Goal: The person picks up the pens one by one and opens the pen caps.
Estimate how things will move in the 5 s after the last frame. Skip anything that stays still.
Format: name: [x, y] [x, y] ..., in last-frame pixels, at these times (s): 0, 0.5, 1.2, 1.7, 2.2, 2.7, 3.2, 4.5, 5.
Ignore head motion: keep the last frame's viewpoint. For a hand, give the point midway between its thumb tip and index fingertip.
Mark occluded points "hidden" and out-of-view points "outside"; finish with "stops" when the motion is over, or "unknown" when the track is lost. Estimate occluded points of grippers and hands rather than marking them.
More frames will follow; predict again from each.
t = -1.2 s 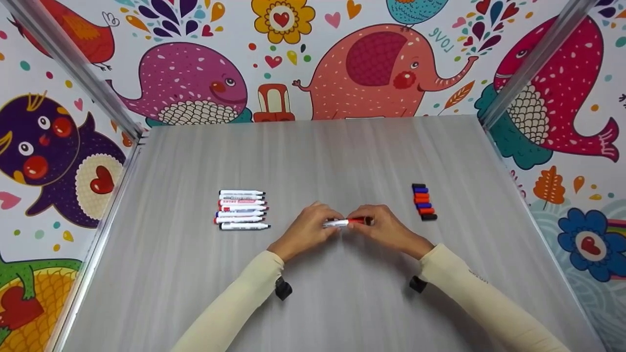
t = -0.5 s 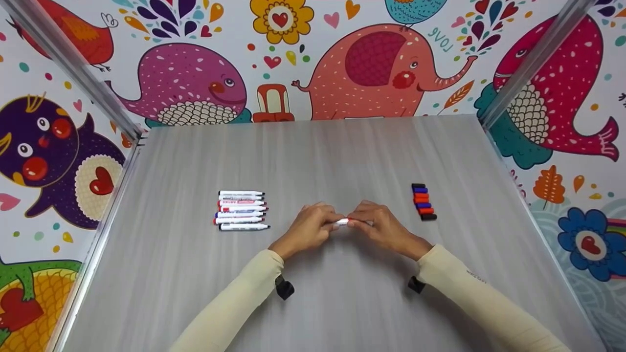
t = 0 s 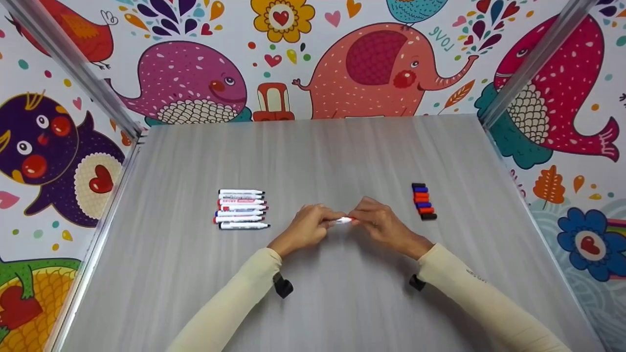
white marker with red tip: [335, 222] [322, 221] [299, 229] [278, 232] [265, 236] [257, 238] [253, 235] [248, 232] [248, 234]
red marker cap: [356, 221] [368, 211] [379, 217] [392, 221] [406, 224] [413, 227] [417, 229] [435, 223] [433, 223]
left hand: [338, 225] [325, 227] [301, 236] [280, 240] [267, 242] [259, 242] [255, 241] [250, 237] [250, 239]
right hand: [349, 225] [363, 220] [376, 225] [387, 230] [401, 234] [408, 236] [412, 235] [430, 229] [430, 228]

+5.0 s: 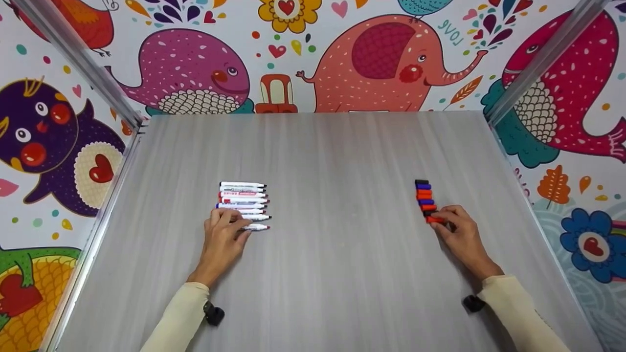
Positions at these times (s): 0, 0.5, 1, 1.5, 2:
left hand: [251, 232] [251, 232] [251, 224] [261, 212] [270, 206]
right hand: [432, 226] [431, 226] [430, 219] [424, 208] [417, 202]

